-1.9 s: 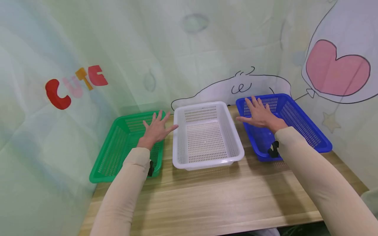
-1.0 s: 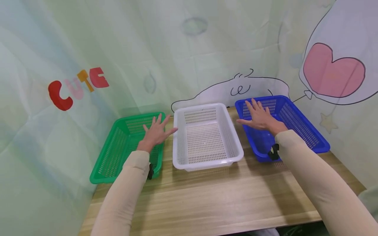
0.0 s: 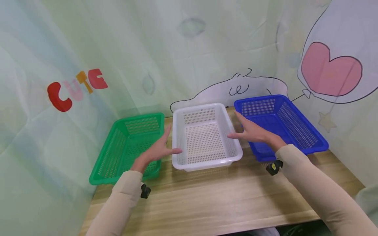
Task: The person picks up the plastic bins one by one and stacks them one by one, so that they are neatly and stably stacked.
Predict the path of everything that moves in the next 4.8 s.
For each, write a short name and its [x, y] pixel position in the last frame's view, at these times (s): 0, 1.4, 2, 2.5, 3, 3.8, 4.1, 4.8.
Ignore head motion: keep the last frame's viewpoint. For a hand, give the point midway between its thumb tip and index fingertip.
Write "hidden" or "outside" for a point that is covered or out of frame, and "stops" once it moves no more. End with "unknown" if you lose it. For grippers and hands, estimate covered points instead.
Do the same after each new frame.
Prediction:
white plastic basket: [204, 137] [205, 137] [203, 131] [183, 118] [147, 119] [125, 132] [127, 139] [134, 150]
left hand: [171, 136] [177, 147] [172, 140] [147, 128] [111, 131] [85, 144] [89, 150] [98, 161]
right hand: [224, 122] [222, 142] [222, 135] [202, 122] [164, 126] [142, 136] [142, 141] [147, 156]

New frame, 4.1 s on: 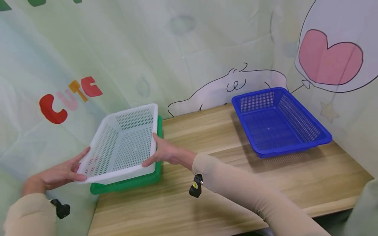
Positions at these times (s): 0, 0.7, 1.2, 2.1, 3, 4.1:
white plastic basket: [124, 145] [132, 155] [134, 154] [150, 148] [174, 139] [192, 133]
green plastic basket: [128, 184] [128, 184] [135, 158] [151, 153] [175, 144] [193, 138]
left hand: [86, 159] [97, 169] [99, 171] [117, 166] [141, 156] [160, 148]
right hand: [138, 146] [145, 162] [145, 158] [170, 148] [194, 142] [212, 138]

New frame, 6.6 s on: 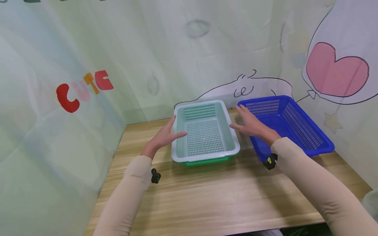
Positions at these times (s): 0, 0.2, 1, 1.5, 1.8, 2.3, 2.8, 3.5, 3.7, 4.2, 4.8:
blue plastic basket: [283, 128] [283, 128] [283, 128] [283, 128] [280, 129] [280, 128] [281, 128] [279, 125] [280, 117] [266, 106] [266, 107]
left hand: [175, 123] [184, 121] [233, 124] [248, 134] [251, 139] [251, 140] [252, 142] [248, 137] [245, 129] [230, 117] [228, 117]
right hand: [226, 115] [234, 114] [284, 122] [303, 127] [304, 132] [306, 135] [305, 137] [305, 132] [305, 123] [292, 110] [289, 111]

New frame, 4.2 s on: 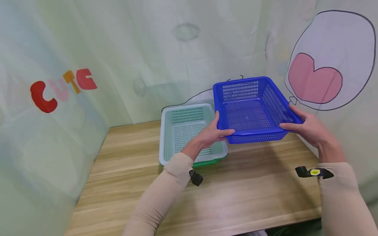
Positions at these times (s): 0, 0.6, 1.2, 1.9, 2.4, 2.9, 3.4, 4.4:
blue plastic basket: [253, 110] [253, 111] [228, 115] [224, 118] [223, 126] [222, 130] [222, 132] [221, 133]
left hand: [219, 120] [217, 120] [195, 125] [193, 130] [193, 137] [192, 141] [192, 146] [192, 149]
right hand: [277, 114] [274, 115] [250, 118] [242, 124] [240, 132] [239, 136] [239, 141] [238, 143]

